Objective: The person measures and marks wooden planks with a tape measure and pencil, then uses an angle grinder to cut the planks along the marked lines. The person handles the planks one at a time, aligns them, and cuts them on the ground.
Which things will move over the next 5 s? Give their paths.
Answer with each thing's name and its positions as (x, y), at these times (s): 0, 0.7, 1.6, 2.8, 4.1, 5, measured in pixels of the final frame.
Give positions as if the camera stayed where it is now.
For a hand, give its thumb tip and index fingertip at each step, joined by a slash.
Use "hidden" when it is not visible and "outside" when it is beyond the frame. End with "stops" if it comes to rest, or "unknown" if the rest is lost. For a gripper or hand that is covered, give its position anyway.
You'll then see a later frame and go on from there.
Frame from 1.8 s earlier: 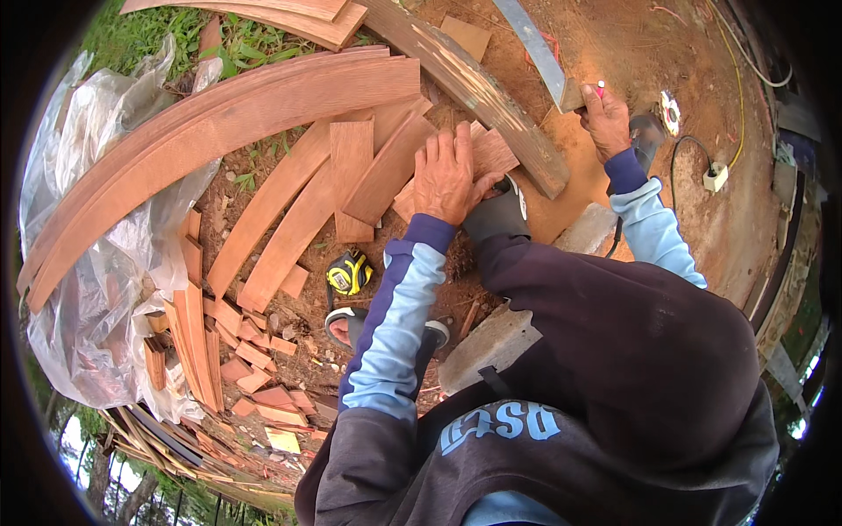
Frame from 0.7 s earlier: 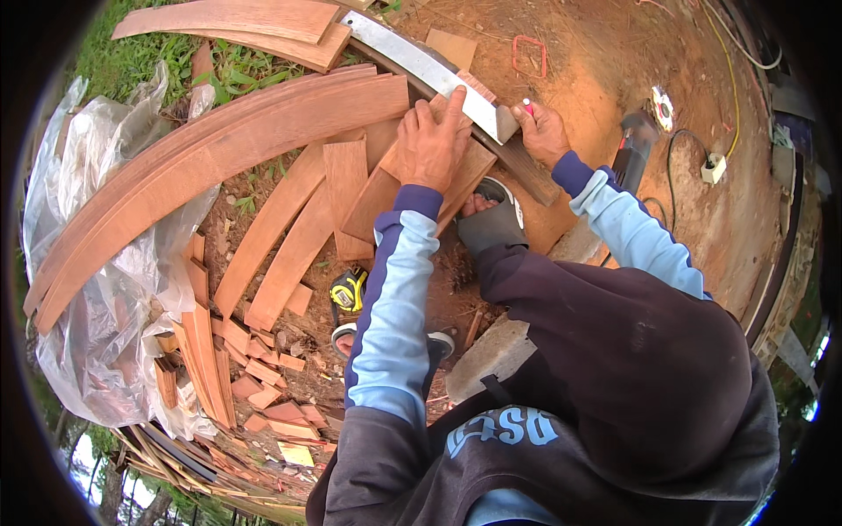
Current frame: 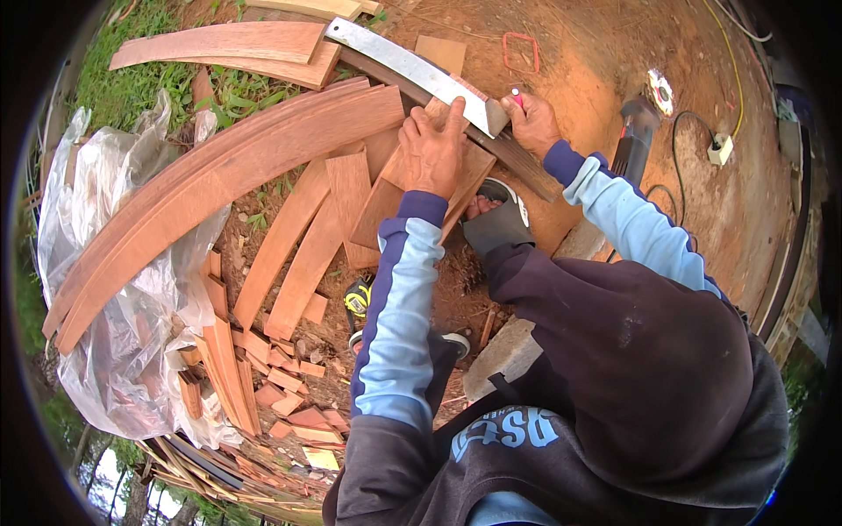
metal try square: (414, 71) (416, 70) (417, 71) (418, 70) (441, 67) (271, 280)
pink marking pen: (517, 97) (516, 98) (507, 65) (469, 66) (548, 89) (464, 151)
short reddish wooden plank: (439, 114) (439, 113) (437, 116) (437, 116) (458, 133) (446, 153)
left hand: (458, 134)/(461, 101) (457, 135)/(458, 99) (457, 134)/(455, 99) (455, 134)/(456, 97) (468, 155)/(434, 108) (297, 280)/(297, 286)
right hand: (503, 100)/(505, 107) (503, 100)/(509, 110) (501, 53)/(492, 62) (464, 66)/(464, 72) (532, 97)/(525, 107) (469, 159)/(463, 161)

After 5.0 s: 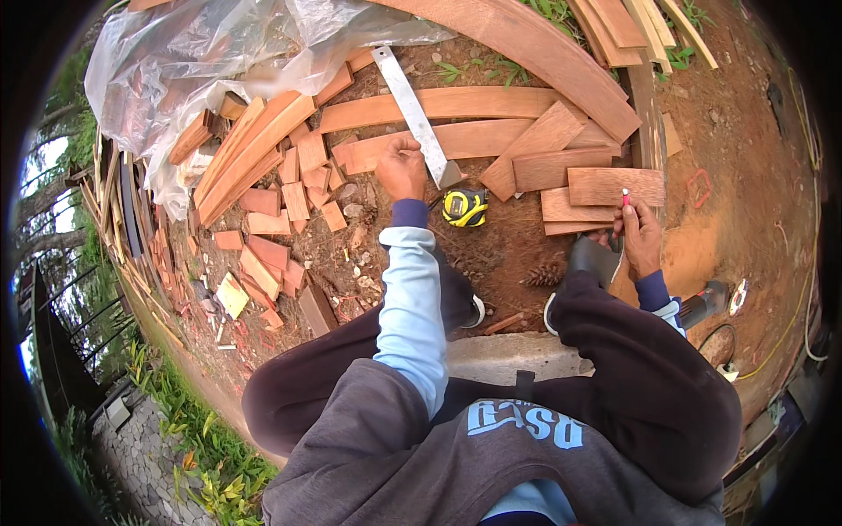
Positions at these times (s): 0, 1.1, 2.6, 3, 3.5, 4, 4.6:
metal try square: (416, 118) (403, 109) (331, 347) (330, 355) (306, 410) stops
pink marking pen: (626, 199) hidden (750, 162) (704, 161) (225, 416) (344, 366) (356, 377)
left hand: (420, 143)/(409, 147) (408, 129)/(408, 127) (364, 370)/(346, 368) (352, 368)/(331, 370) (252, 426)/(232, 408) (349, 371)/(346, 371) (360, 374)/(357, 381)
right hand: (625, 205)/(617, 203) (659, 266)/(656, 260) (749, 139)/(740, 129) (708, 138)/(693, 105) (219, 423)/(198, 405) (342, 223)/(351, 183) (546, 166)/(529, 130)

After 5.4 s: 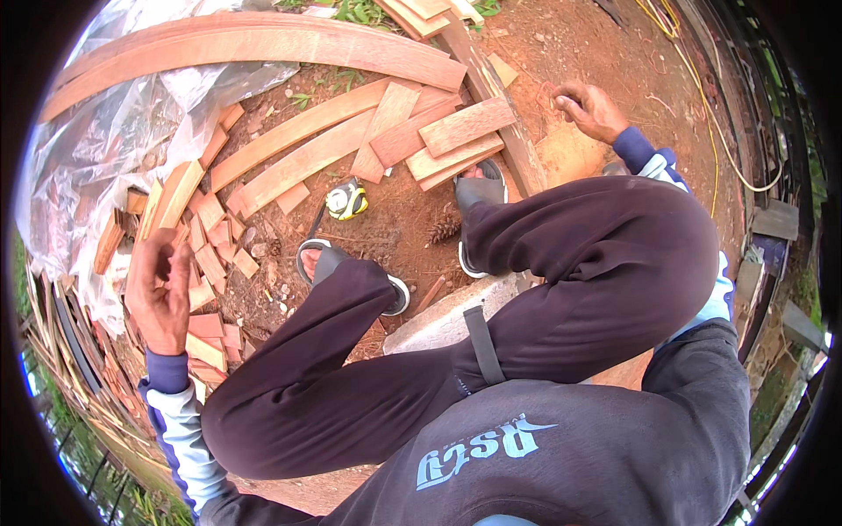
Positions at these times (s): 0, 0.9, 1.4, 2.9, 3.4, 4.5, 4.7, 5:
short reddish wooden plank: (467, 126) (487, 114) (498, 97) (491, 97) stops
angle grinder: hidden (619, 173) (606, 191) (608, 127) (605, 136) (580, 135) (578, 138) (575, 141)
left hand: (186, 249)/(174, 235) (472, 138)/(462, 102) (492, 128)/(480, 92) (589, 191)/(587, 161) (595, 195)/(590, 157) (476, 134)/(482, 92) (475, 134)/(480, 92) (482, 129)/(480, 90)
right hand: (562, 99)/(560, 98) (593, 172)/(602, 166) (600, 185)/(595, 192) (627, 130)/(597, 124) (630, 137)/(603, 130) (571, 147)/(587, 137) (570, 153)/(588, 143) (570, 158)/(587, 147)

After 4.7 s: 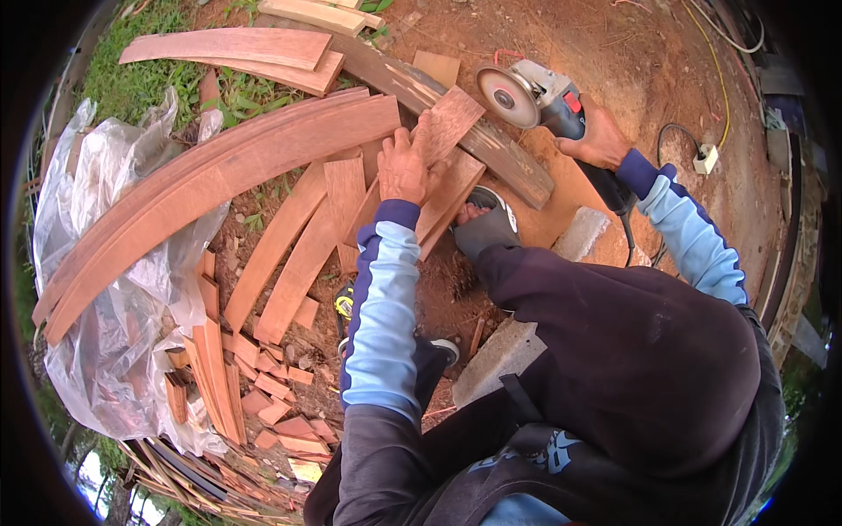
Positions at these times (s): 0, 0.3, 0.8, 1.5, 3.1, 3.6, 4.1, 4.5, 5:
angle grinder: (564, 116) (563, 120) (563, 121) (560, 120) (552, 114) (549, 111) stops

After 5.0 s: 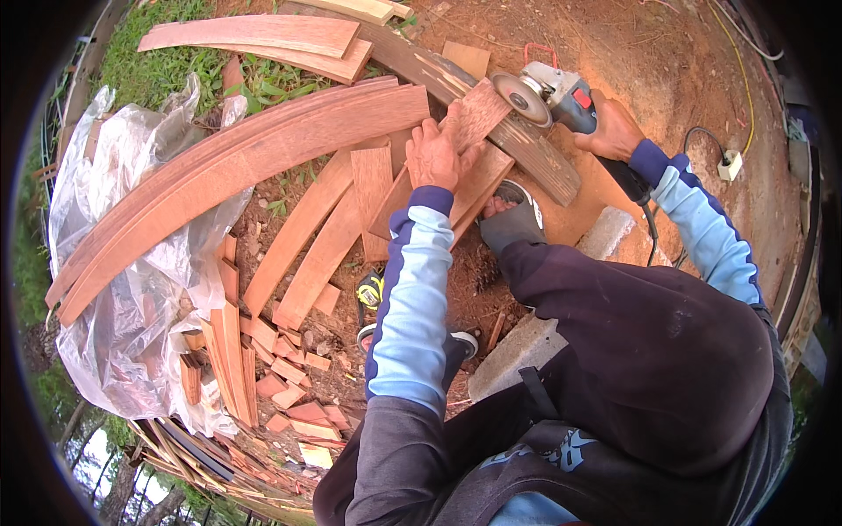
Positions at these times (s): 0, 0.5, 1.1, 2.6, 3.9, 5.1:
short reddish wooden plank: (471, 117) (474, 118) (474, 116) (476, 117) (321, 231) (321, 231)
short reddish wooden plank: (479, 179) (479, 179) (479, 179) (479, 179) (479, 179) (477, 112)
angle grinder: (575, 108) (574, 106) (570, 100) (557, 90) (612, 84) (603, 99)
left hand: (477, 148)/(454, 104) (479, 147)/(453, 104) (477, 148)/(456, 104) (474, 148)/(456, 104) (407, 197)/(372, 179) (484, 142)/(458, 97)
right hand: (581, 136)/(594, 107) (578, 132)/(591, 103) (575, 128)/(587, 95) (563, 118)/(575, 87) (600, 94)/(611, 83) (594, 115)/(608, 93)

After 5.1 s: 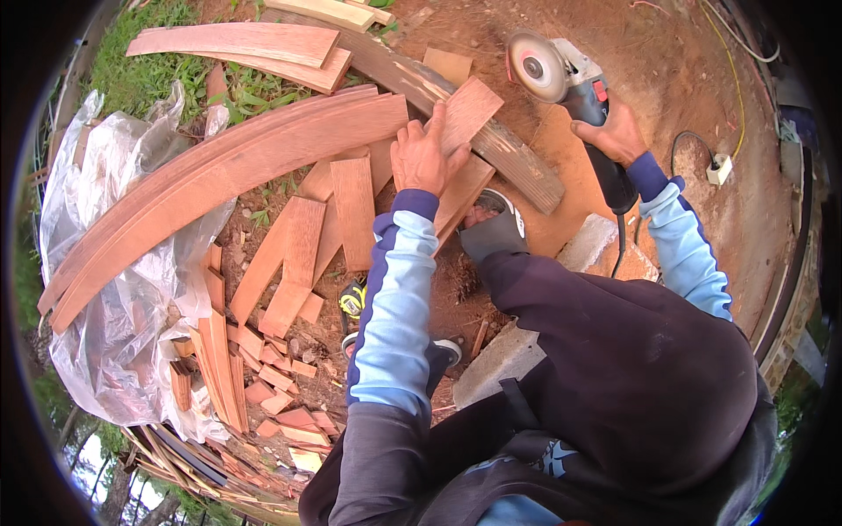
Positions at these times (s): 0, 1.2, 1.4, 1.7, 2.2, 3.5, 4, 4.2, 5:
angle grinder: (588, 105) (580, 117) (579, 117) (579, 118) (581, 118) (574, 112) stops
right hand: (579, 122)/(593, 99) (581, 145)/(598, 120) (581, 145)/(598, 120) (581, 146)/(598, 118) (581, 147)/(598, 119) (577, 140)/(590, 112) (574, 136)/(586, 105) stops

